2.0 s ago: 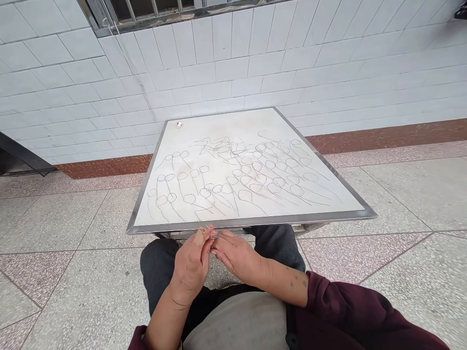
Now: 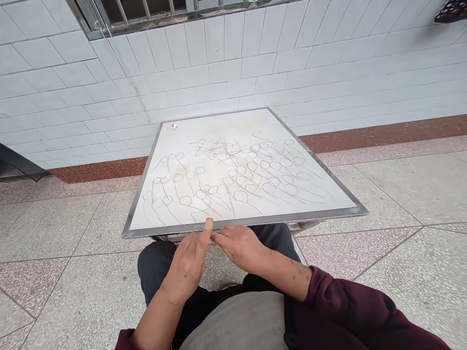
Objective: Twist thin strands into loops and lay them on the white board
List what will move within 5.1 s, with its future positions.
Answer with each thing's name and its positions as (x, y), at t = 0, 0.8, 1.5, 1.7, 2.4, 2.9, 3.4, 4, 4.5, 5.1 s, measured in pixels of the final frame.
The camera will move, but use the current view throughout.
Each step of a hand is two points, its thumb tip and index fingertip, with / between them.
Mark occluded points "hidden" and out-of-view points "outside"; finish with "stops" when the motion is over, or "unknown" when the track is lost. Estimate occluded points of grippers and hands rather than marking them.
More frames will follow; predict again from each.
left hand: (201, 245)/(209, 223) (177, 244)/(195, 215) (203, 238)/(208, 218) (205, 233)/(183, 209) (206, 236)/(194, 220) (213, 240)/(197, 220) (216, 244)/(204, 223) (212, 247)/(198, 226) (214, 249)/(198, 226) (207, 246)/(189, 227)
right hand: (219, 239)/(213, 244) (220, 245)/(222, 243) (219, 224)/(219, 233) (221, 224)/(221, 232) (220, 228)/(218, 236) (212, 230)/(211, 230) (212, 230)/(214, 234) (216, 225)/(207, 236) (213, 233)/(209, 234) (216, 231)/(207, 228)

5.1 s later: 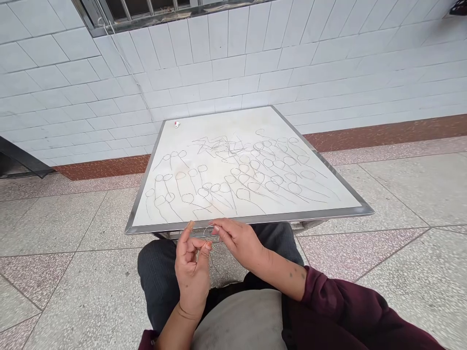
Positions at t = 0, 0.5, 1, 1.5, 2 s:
thin wire strand (first loop): (209, 234) (208, 237) (199, 234) (181, 236) (202, 234)
left hand: (209, 243)/(190, 224) (209, 245)/(195, 227) (194, 239)/(177, 224) (175, 237)/(159, 222) (201, 240)/(186, 220)
right hand: (217, 229)/(208, 225) (218, 229)/(207, 229) (204, 252)/(203, 258) (208, 271)/(207, 279) (213, 234)/(209, 229)

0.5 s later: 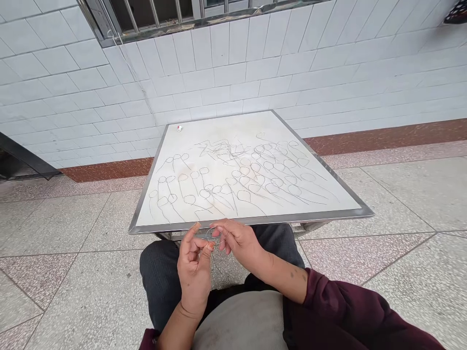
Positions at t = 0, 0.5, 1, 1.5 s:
thin wire strand (first loop): (210, 235) (201, 232) (184, 233) (204, 232)
left hand: (211, 243)/(197, 225) (196, 237)/(180, 223) (178, 234)/(163, 220) (203, 237)/(189, 219)
right hand: (220, 227)/(209, 228) (206, 250)/(205, 256) (209, 269)/(208, 277) (215, 232)/(210, 227)

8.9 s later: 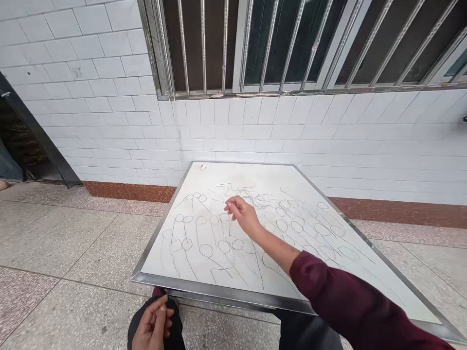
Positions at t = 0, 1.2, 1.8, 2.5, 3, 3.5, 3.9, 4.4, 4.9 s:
thin wire strand (second loop): (225, 205) (237, 309) (245, 327) (243, 306) (236, 309) (240, 323) (241, 329) (235, 325) (229, 324)
left hand: (170, 294)/(168, 287) (212, 303)/(216, 287) (248, 342)/(237, 292) (237, 330)/(224, 280) (232, 329)/(218, 276) (239, 341)/(242, 303) (232, 329)/(233, 292) (228, 325)/(231, 288) (222, 326)/(223, 283)
right hand: (230, 204)/(227, 206) (260, 310)/(254, 311) (255, 319)/(252, 326) (252, 291)/(249, 295) (247, 301)/(244, 304) (247, 307)/(244, 314) (251, 311)/(236, 316) (237, 314)/(237, 328) (236, 324)/(227, 326)

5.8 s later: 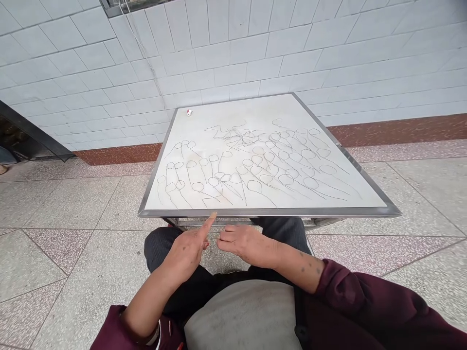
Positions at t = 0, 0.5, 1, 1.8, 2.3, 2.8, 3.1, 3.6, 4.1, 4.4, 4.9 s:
thin wire strand (second loop): (213, 240) (211, 236) (214, 237) (212, 233) (212, 230) (215, 229) (215, 231) (217, 235) (220, 250) (218, 248) (213, 248)
left hand: (202, 242)/(215, 216) (197, 241)/(211, 215) (201, 246)/(225, 223) (210, 234)/(187, 212) (213, 236)/(194, 212) (216, 236)/(198, 211) (214, 233)/(200, 213) (219, 238)/(203, 215) (221, 245)/(201, 217) stops
right hand: (229, 243)/(227, 255) (218, 243)/(216, 241) (212, 236)/(214, 237) (218, 225)/(221, 225) (218, 228)/(219, 224) (216, 231)/(219, 227) (215, 231)/(218, 226) (223, 228)/(211, 224) (218, 239)/(210, 236) (215, 239)/(211, 240) (214, 239)/(213, 252)

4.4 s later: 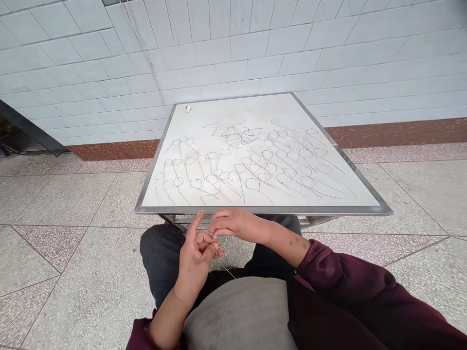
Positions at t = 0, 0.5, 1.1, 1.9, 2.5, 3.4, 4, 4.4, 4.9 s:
thin wire strand (second loop): (217, 246) (212, 246) (208, 242) (202, 238) (193, 234) (202, 240) (204, 239) (200, 240) (199, 237)
left hand: (219, 241)/(201, 214) (217, 242)/(201, 217) (213, 241)/(196, 216) (207, 241)/(192, 217) (188, 236)/(167, 220) (202, 246)/(186, 226) (208, 247)/(191, 227) (205, 247)/(191, 229) (199, 241)/(189, 227)
right hand: (214, 237)/(210, 238) (213, 237)/(212, 250) (205, 236)/(202, 239) (207, 225)/(196, 229) (201, 245)/(201, 247) (207, 232)/(204, 233) (211, 228)/(205, 228) (209, 230)/(202, 232) (207, 229)/(202, 227)

